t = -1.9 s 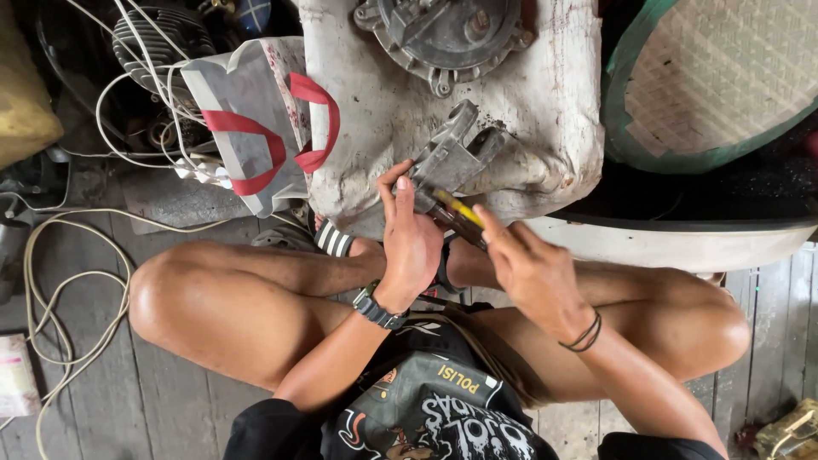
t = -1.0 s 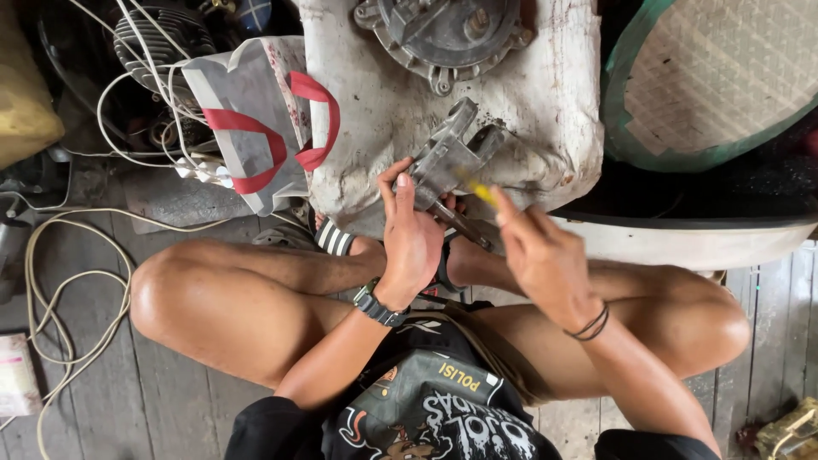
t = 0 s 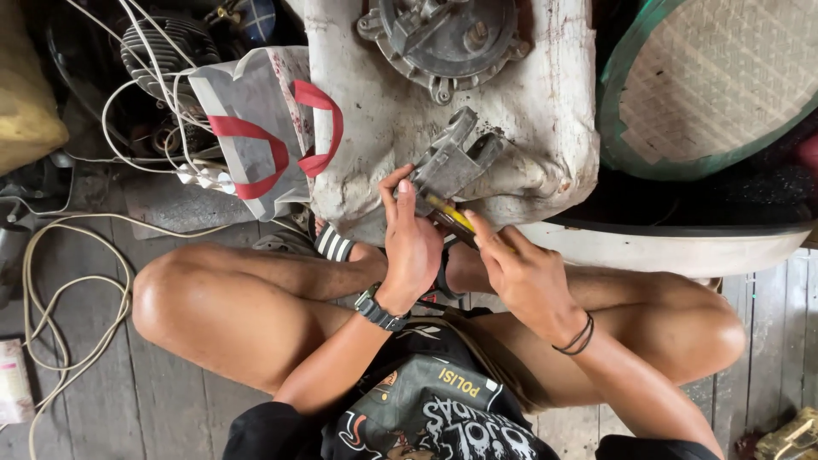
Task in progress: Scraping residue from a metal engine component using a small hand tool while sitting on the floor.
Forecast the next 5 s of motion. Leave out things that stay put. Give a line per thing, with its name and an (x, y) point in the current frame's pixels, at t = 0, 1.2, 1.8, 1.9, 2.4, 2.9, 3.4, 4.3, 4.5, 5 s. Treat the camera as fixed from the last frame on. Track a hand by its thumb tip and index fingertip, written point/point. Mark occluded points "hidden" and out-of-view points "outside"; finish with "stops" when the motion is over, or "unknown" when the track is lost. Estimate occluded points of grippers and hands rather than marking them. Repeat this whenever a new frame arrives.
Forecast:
small yellow-handled wire brush: (456, 216) (465, 206) (483, 191) (459, 213) (481, 194) (481, 194) (487, 194) (474, 209) (492, 189) (488, 180)
right hand: (486, 237)/(466, 210) (491, 231)/(472, 198) (509, 218)/(490, 185) (486, 237)/(466, 208) (506, 220)/(487, 190) (507, 219)/(489, 189) (510, 218)/(494, 191) (497, 234)/(479, 205) (511, 218)/(500, 189) (514, 210)/(499, 179)

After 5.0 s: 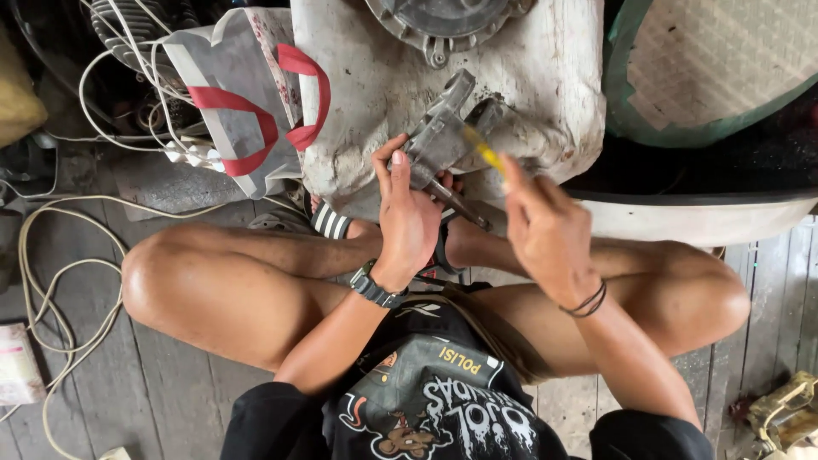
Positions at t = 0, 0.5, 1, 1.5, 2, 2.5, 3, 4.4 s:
small yellow-handled wire brush: (488, 155) (477, 154) (466, 161) (468, 158) (469, 155) (492, 99) (477, 122) (489, 92)
right hand: (515, 185)/(499, 153) (503, 183)/(488, 151) (495, 186)/(476, 156) (498, 185)/(478, 159) (499, 176)/(477, 151) (492, 113)/(493, 87) (459, 141)/(479, 123) (475, 104)/(506, 93)

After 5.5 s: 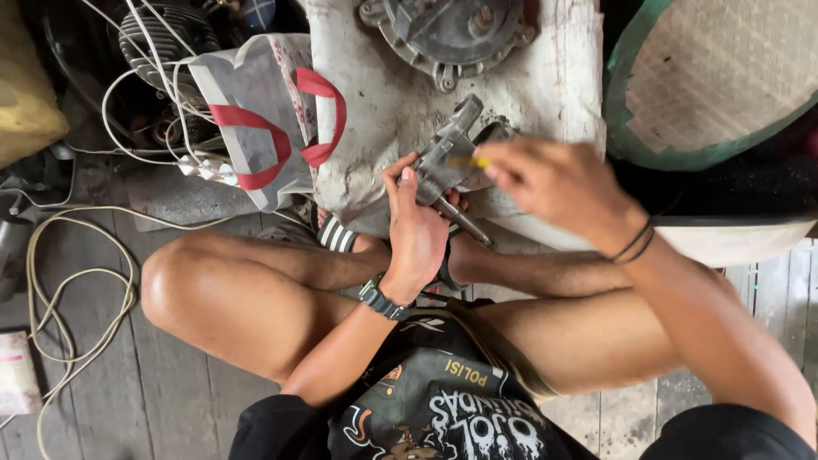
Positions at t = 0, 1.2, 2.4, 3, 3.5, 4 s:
small yellow-handled wire brush: (476, 162) (475, 167) (474, 154) (449, 177) (460, 176) (450, 187)
right hand: (493, 164)/(484, 160) (477, 181)/(491, 184) (476, 165)/(490, 175) (457, 185)/(470, 188) (465, 187)/(478, 192) (455, 196)/(467, 201)

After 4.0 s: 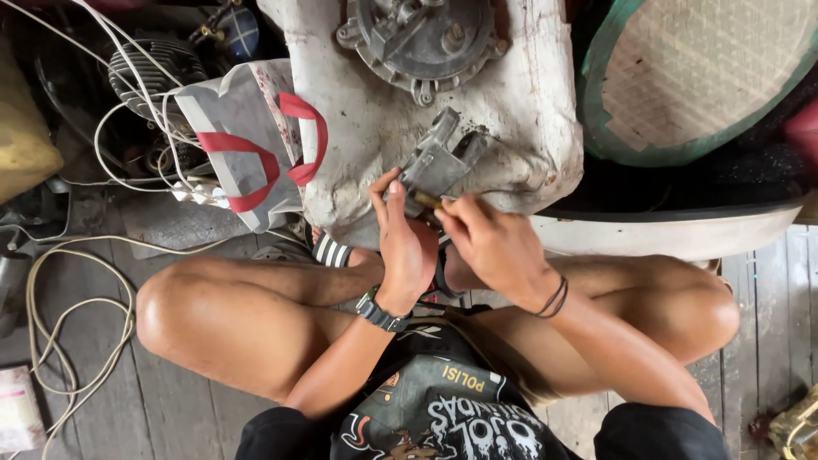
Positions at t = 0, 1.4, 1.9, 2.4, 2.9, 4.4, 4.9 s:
small yellow-handled wire brush: (433, 203) (489, 161) (496, 143) (484, 147) (495, 159) (459, 171) (462, 170)
right hand: (438, 211)/(450, 216) (487, 167)/(499, 173) (494, 150)/(505, 161) (483, 155)/(492, 168) (494, 164)/(502, 168) (458, 180)/(466, 183) (464, 178)/(471, 181)

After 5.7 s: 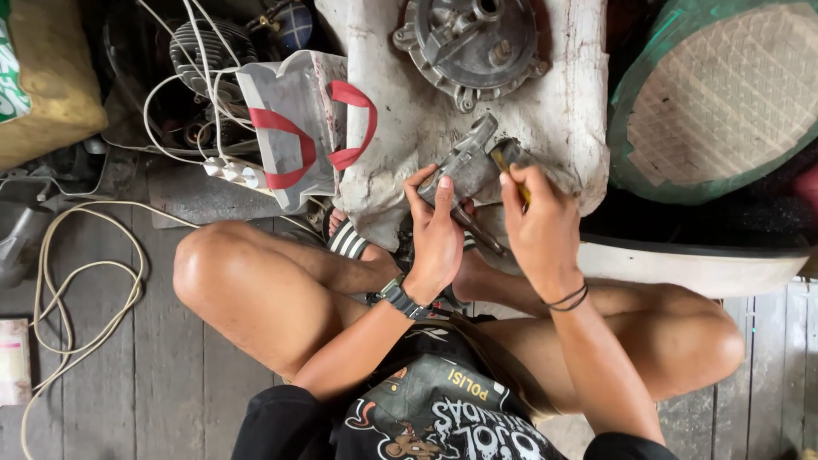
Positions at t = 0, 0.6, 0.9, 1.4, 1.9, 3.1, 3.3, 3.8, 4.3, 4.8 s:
small yellow-handled wire brush: (506, 170) (477, 192) (479, 190) (480, 190) (482, 190) (477, 188) (471, 190) stops
right hand: (498, 183)/(500, 189) (477, 203)/(484, 205) (480, 200)/(487, 204) (484, 199)/(488, 202) (488, 200)/(490, 202) (485, 198)/(489, 202) (474, 202)/(482, 203) (475, 203)/(483, 205) stops

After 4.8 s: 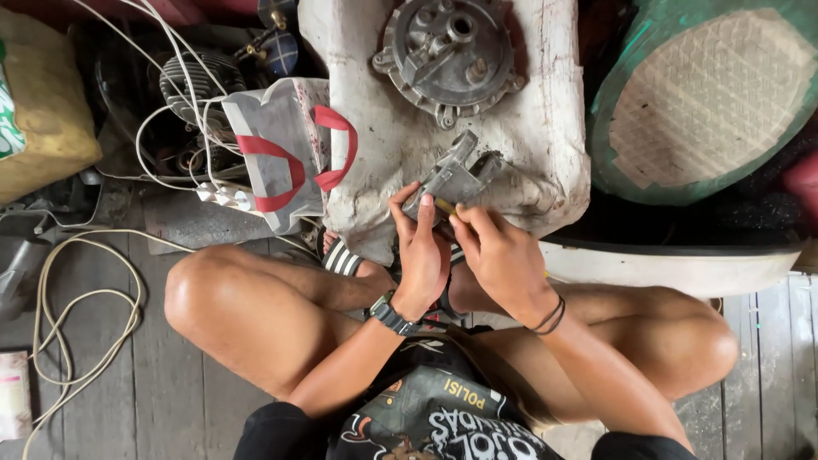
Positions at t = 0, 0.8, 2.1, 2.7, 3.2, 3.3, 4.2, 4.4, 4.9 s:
grey metal engine part with shaft: (451, 183) (449, 186) (436, 190) (444, 187) (442, 186) (443, 187) (437, 181) (439, 183) (440, 187)
small yellow-handled wire brush: (449, 208) (456, 203) (519, 153) (558, 121) (549, 126) (566, 113) (530, 143) (541, 140) (542, 147)
left hand: (424, 196)/(421, 182) (420, 198)/(419, 186) (411, 208)/(414, 193) (412, 203)/(414, 190) (405, 197)/(415, 187) stops
right hand: (455, 220)/(461, 221) (463, 204)/(470, 206) (436, 206)/(450, 208) (465, 167)/(475, 172) (466, 176)/(470, 181) (472, 172)/(473, 179) (446, 187)/(451, 203) (448, 188)/(457, 195) (456, 191)/(464, 201)

